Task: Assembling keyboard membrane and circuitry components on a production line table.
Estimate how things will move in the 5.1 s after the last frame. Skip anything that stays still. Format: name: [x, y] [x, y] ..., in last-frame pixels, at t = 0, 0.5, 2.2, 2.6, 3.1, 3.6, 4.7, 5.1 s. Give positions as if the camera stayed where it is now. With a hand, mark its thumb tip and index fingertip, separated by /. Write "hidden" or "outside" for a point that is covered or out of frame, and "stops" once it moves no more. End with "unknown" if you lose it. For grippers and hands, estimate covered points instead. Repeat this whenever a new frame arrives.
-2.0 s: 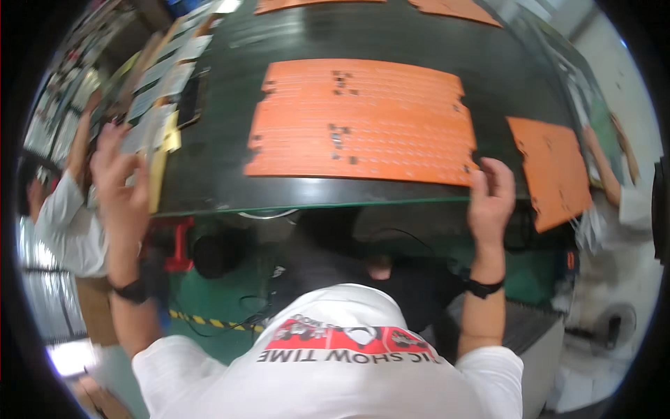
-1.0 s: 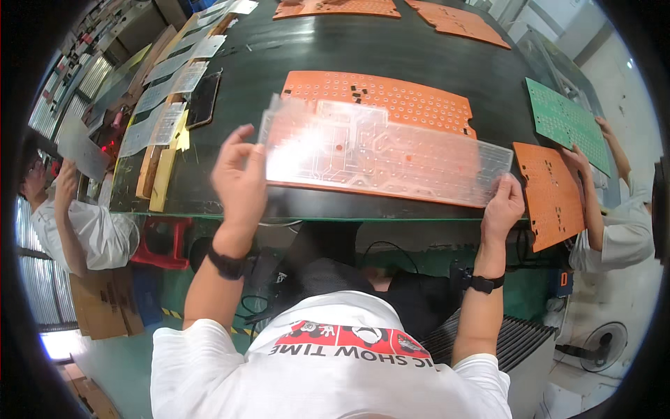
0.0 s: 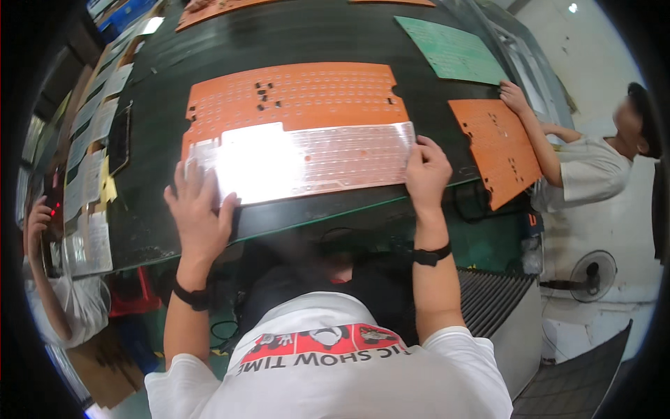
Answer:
clear keyboard membrane sheet: [87, 244] [87, 244] [285, 21] [253, 9] [292, 89] [290, 94] [294, 93] [317, 104]
right hand: [414, 146]/[412, 146] [419, 146]/[419, 142] [388, 135]/[376, 122] [459, 93]/[446, 87] [414, 87]/[410, 91] [406, 91]/[404, 96] [400, 93]/[402, 97] [359, 116]/[373, 88]

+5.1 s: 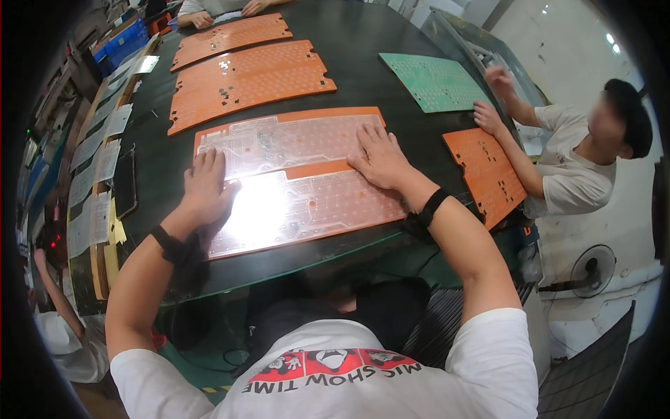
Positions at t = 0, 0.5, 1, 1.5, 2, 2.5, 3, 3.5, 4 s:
clear keyboard membrane sheet: [304, 206] [304, 206] [304, 206] [304, 206] [304, 206] [304, 206] [304, 206] [315, 217] [440, 139]
left hand: [235, 186]/[218, 153] [306, 197]/[290, 159] [379, 172]/[360, 133] [311, 161]/[293, 124] [293, 216]/[276, 173] [357, 222]/[331, 176] [250, 230]/[217, 198] [209, 245]/[193, 231] [425, 282]/[425, 270]
right hand: [352, 158]/[363, 129] [327, 160]/[335, 138] [371, 152]/[389, 124] [368, 150]/[390, 121] [346, 183]/[355, 158] [386, 202]/[413, 168] [379, 196]/[400, 163] [237, 234]/[254, 228] [510, 89]/[516, 100]

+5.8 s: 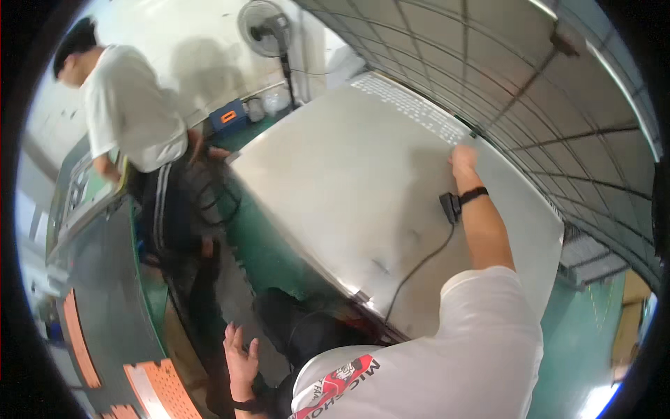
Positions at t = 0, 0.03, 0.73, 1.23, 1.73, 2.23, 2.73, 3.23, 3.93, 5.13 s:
clear keyboard membrane sheet: [410, 107] [409, 104] hidden hidden hidden hidden [393, 104] [393, 104] hidden hidden
clear keyboard membrane sheet: [144, 393] [144, 393] [144, 393] outside [72, 259] [339, 179] [493, 198] [492, 174] hidden hidden
left hand: [253, 344]/[238, 329] [255, 346]/[241, 332] [259, 409]/[257, 408] [238, 413]/[237, 412] [168, 331]/[165, 327] [307, 231]/[269, 203] [358, 241]/[354, 206] [282, 265]/[272, 238] [223, 372]/[191, 360] outside
right hand: [454, 143]/[451, 143] [453, 143]/[451, 144] outside outside unknown

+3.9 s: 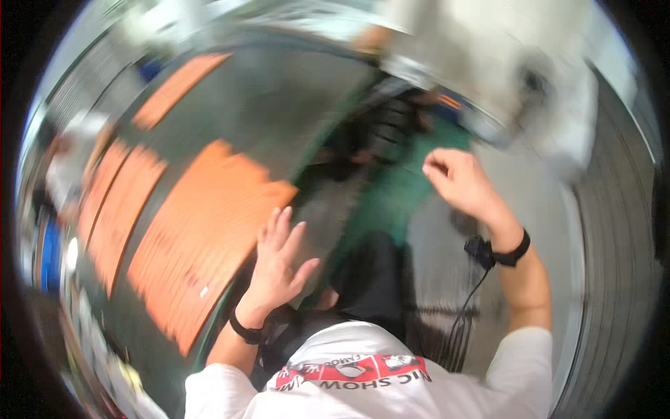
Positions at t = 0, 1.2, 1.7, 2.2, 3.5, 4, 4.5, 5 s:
orange perforated jig board: [126, 215] [126, 215] [131, 224] [169, 271] stops
clear keyboard membrane sheet: outside outside outside outside [122, 169] [169, 294] [177, 294] [184, 288]
left hand: [311, 263]/[300, 224] [119, 299]/[103, 302] [128, 304]/[111, 298] [182, 363]/[158, 355] unknown
right hand: [428, 170]/[432, 169] [189, 192]/[181, 159] [177, 196]/[171, 163] [254, 228]/[232, 194] [226, 179]/[215, 190] [248, 175]/[249, 177] [244, 191]/[246, 190] [241, 202]/[240, 201]

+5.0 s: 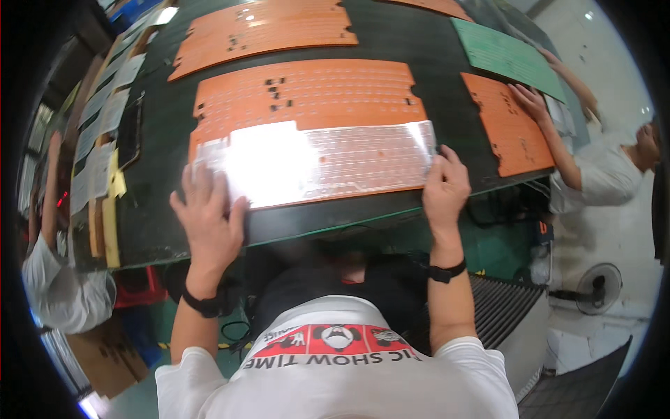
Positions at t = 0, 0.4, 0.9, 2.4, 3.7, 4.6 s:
clear keyboard membrane sheet: [314, 161] [324, 161] [351, 179] stops
clear keyboard membrane sheet: hidden hidden hidden [305, 78] [313, 94] [346, 103]
left hand: [236, 199]/[221, 174] [240, 193]/[224, 171] [218, 182]/[200, 167] [181, 95]/[187, 97] [245, 136]/[228, 103] [242, 140]/[227, 103]
right hand: [439, 161]/[436, 158] [441, 165]/[444, 152] [421, 173]/[426, 147] [451, 83]/[440, 89] [417, 97]/[418, 100] [385, 122]/[397, 93]

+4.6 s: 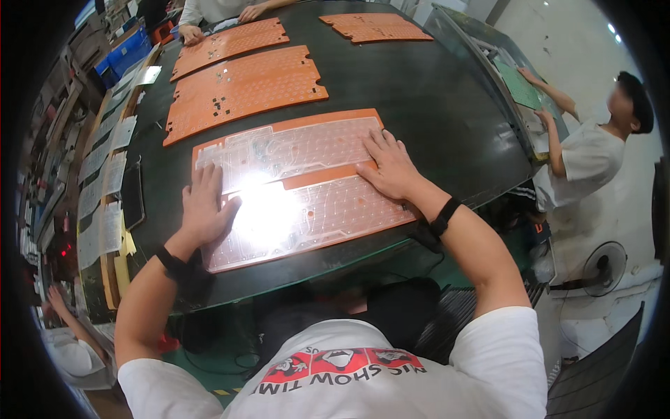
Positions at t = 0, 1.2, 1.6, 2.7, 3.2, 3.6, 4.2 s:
clear keyboard membrane sheet: [306, 218] [306, 218] [306, 218] [306, 218] [306, 218] [306, 218] [331, 219]
left hand: [234, 201]/[215, 167] [357, 169]/[344, 135] [322, 165]/[307, 130] [375, 225]/[347, 178] [311, 232]/[283, 187] [270, 238]/[238, 198] [218, 240]/[201, 225]
right hand: [359, 166]/[366, 137] [386, 160]/[408, 131] [384, 157]/[407, 129] [385, 199]/[407, 163] [395, 200]/[415, 163] [405, 185]/[428, 159] [239, 248]/[260, 237]

